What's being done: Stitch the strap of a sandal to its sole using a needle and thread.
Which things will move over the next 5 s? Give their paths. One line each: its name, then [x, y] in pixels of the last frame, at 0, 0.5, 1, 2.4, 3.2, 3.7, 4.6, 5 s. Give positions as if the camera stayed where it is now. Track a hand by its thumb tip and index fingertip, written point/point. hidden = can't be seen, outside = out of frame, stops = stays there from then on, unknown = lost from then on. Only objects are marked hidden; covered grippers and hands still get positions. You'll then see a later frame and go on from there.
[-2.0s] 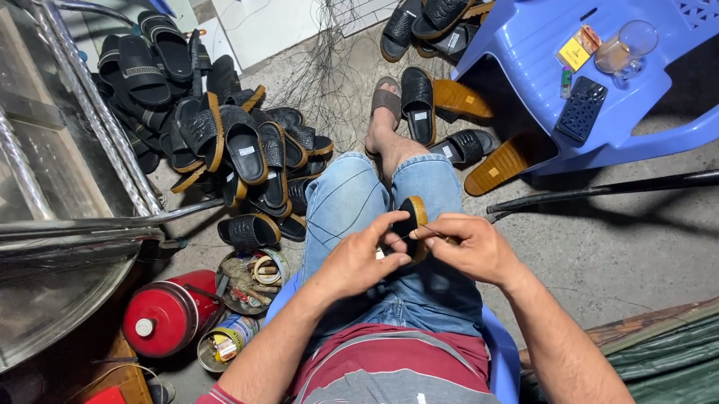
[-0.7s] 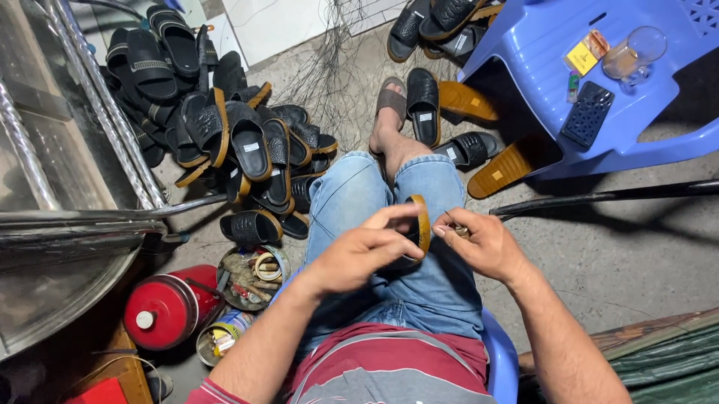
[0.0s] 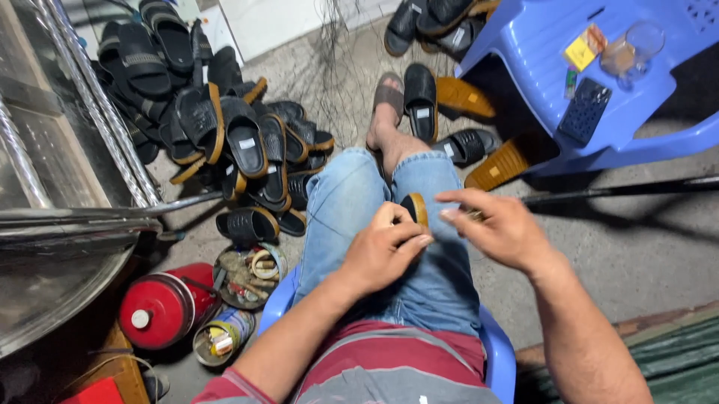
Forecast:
black slide sandal with tan sole: [413, 213] [397, 235] [397, 235] [416, 214] [421, 224] [402, 231] [414, 215] [411, 229]
stitching awl needle: [473, 213] [519, 205] [564, 198] [451, 226] [441, 227] [458, 228] [440, 227] [430, 230]
black stitching thread: [331, 219] [354, 222] [346, 217] [333, 242] [324, 236] [380, 217] [335, 235] [400, 237]
left hand: [428, 238]/[429, 233] [289, 204]/[262, 167] [185, 201]/[171, 176] [432, 237]/[434, 234] [411, 228]/[419, 210] [362, 215]/[373, 207] [427, 238]/[430, 236] [387, 243]/[379, 243]
right hand: [446, 214]/[436, 196] [534, 190]/[536, 173] [544, 195]/[548, 181] [457, 232]/[443, 227] [447, 233]/[435, 225] [479, 240]/[455, 227] [454, 235]/[440, 229] [444, 238]/[438, 232]

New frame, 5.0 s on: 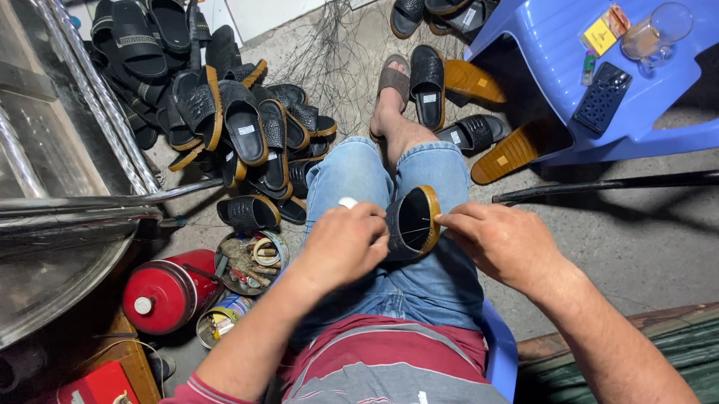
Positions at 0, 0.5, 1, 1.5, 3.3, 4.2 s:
black slide sandal with tan sole: [413, 224] [422, 220] [417, 223] [415, 223] [413, 239] [418, 237]
stitching awl needle: [434, 226] [442, 226] [474, 219] [469, 229] hidden [471, 252]
black stitching thread: [402, 232] [325, 232] [322, 233] [322, 235] [417, 247] [436, 249]
left hand: [388, 239]/[381, 239] [418, 235]/[422, 207] [412, 227]/[428, 202] [408, 258]/[420, 203] [405, 262]/[410, 255] [415, 247]/[425, 230]
right hand: [449, 234]/[442, 228] [448, 233]/[438, 223] [447, 222]/[444, 215] [457, 226]/[445, 232] [658, 211]/[650, 193] [446, 253]/[443, 251]

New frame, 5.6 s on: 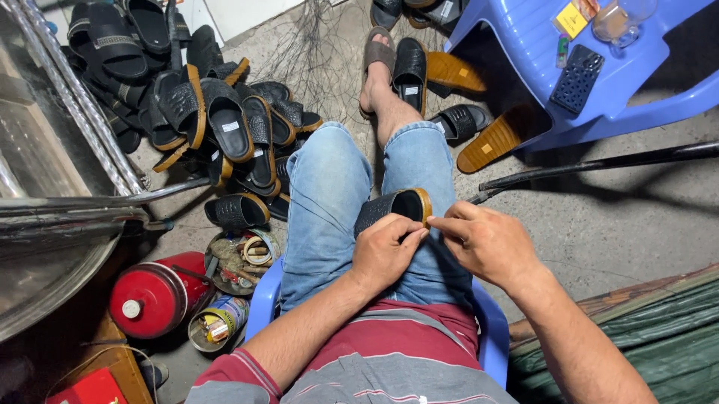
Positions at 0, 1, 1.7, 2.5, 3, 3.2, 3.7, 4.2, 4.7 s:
black slide sandal with tan sole: [398, 209] [417, 221] [403, 217] [399, 218] [407, 219] [407, 218] [391, 223] [409, 208] [398, 207]
stitching awl needle: [438, 226] hidden [469, 226] [409, 235] [456, 226] [457, 230] [448, 227] [438, 224] [439, 222]
black stitching thread: [326, 219] [326, 209] [322, 206] [429, 227] [424, 223] [424, 225] [382, 209] [322, 194] [324, 204]
left hand: [424, 227]/[424, 226] [415, 224]/[435, 206] [400, 240]/[412, 197] [389, 232]/[398, 224] [386, 237]/[405, 237] [404, 233]/[412, 212] [337, 180]/[337, 175] [415, 234]/[412, 216] [427, 229]/[427, 224]
right hand: [446, 233]/[433, 224] [478, 250]/[453, 227] [437, 231]/[430, 237] [698, 215]/[694, 200] [435, 226]/[425, 220] [434, 227]/[425, 225] [462, 223]/[445, 208] [448, 235]/[430, 227] [450, 233]/[437, 224]

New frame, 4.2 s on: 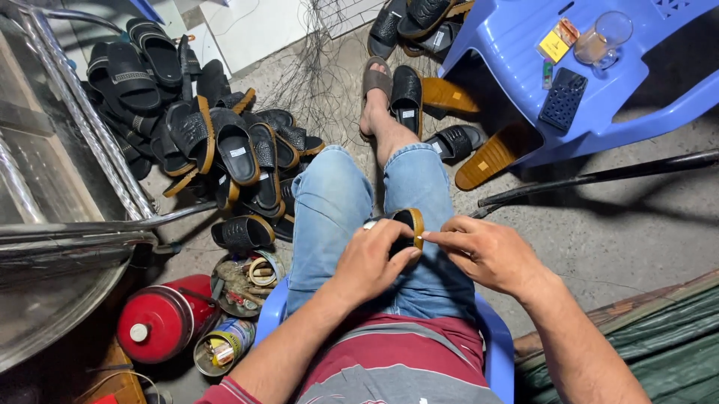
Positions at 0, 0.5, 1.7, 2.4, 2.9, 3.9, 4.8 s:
stitching awl needle: [436, 239] [437, 237] [459, 235] [410, 247] [427, 242] [459, 234] [434, 236]
black stitching thread: [326, 213] [327, 223] [326, 218] [322, 216] [412, 238] [425, 237] [327, 197]
left hand: [415, 249]/[412, 232] [426, 245]/[426, 240] [416, 230]/[430, 220] [395, 251]/[394, 204] [386, 235]/[400, 226] [404, 240]/[411, 225] [401, 235]/[410, 220]
right hand: [446, 249]/[429, 242] [448, 248]/[436, 240] [480, 258]/[453, 234] [413, 254]/[402, 245] [714, 176]/outside [434, 239]/[431, 234] [444, 242]/[429, 235]

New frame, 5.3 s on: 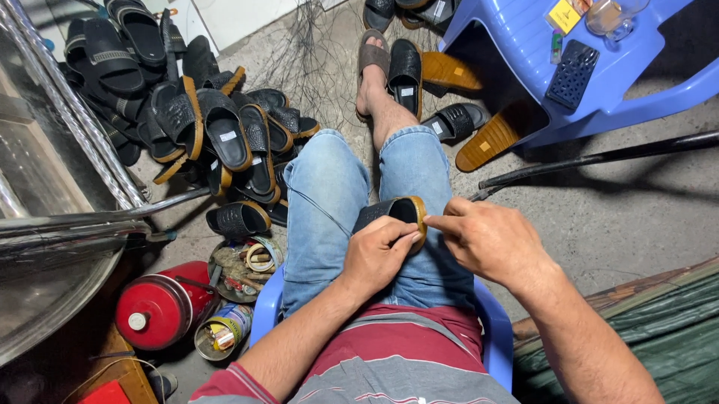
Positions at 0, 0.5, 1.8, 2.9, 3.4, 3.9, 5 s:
black slide sandal with tan sole: [395, 215] [409, 226] [404, 227] [395, 228] [395, 230] [397, 237] [385, 255]
stitching awl needle: [434, 226] [426, 226] [468, 226] [448, 231] [460, 242] [456, 250] [444, 276]
black stitching thread: [326, 211] [320, 210] [320, 212] [405, 232] [422, 239] hidden hidden
left hand: [418, 234]/[420, 227] [403, 242]/[403, 239] [408, 243]/[421, 212] [386, 244]/[396, 241] [394, 244]/[408, 230] [406, 271]/[410, 226] [395, 287]/[392, 249]
right hand: [446, 235]/[430, 229] [440, 235]/[429, 228] [449, 229]/[443, 226] [430, 231]/[425, 215] [433, 243]/[430, 239] [425, 244]/[425, 241] [412, 275]/[414, 271]

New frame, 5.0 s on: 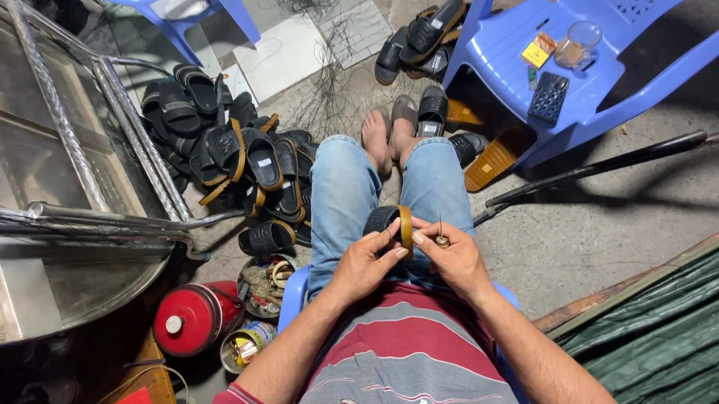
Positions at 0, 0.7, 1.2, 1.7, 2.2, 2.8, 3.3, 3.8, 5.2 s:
black slide sandal with tan sole: [391, 227] [392, 207] [396, 191] [396, 197] [396, 195] [400, 194] [407, 196] [399, 198] [399, 201]
stitching awl needle: [442, 238] [447, 232] [449, 209] [445, 206] [441, 204] [447, 209] [430, 220] [425, 213] hidden
black stitching thread: hidden hidden [345, 220] [348, 228] [337, 243] [349, 208] [343, 199] [342, 210] [410, 226]
left hand: [401, 253]/[397, 221] [409, 243]/[406, 213] [426, 218]/[428, 196] [244, 197]/[219, 180] [419, 212]/[415, 205] [428, 210]/[430, 205] [409, 227]/[407, 226] [415, 219]/[427, 202] [393, 214]/[401, 210]
right hand: [414, 237]/[416, 237] [423, 231]/[423, 231] [429, 212]/[433, 214] [487, 202]/[458, 181] [443, 207]/[431, 204] [447, 210]/[438, 206] [443, 230]/[434, 223] [438, 225]/[430, 219] [695, 163]/[698, 161]

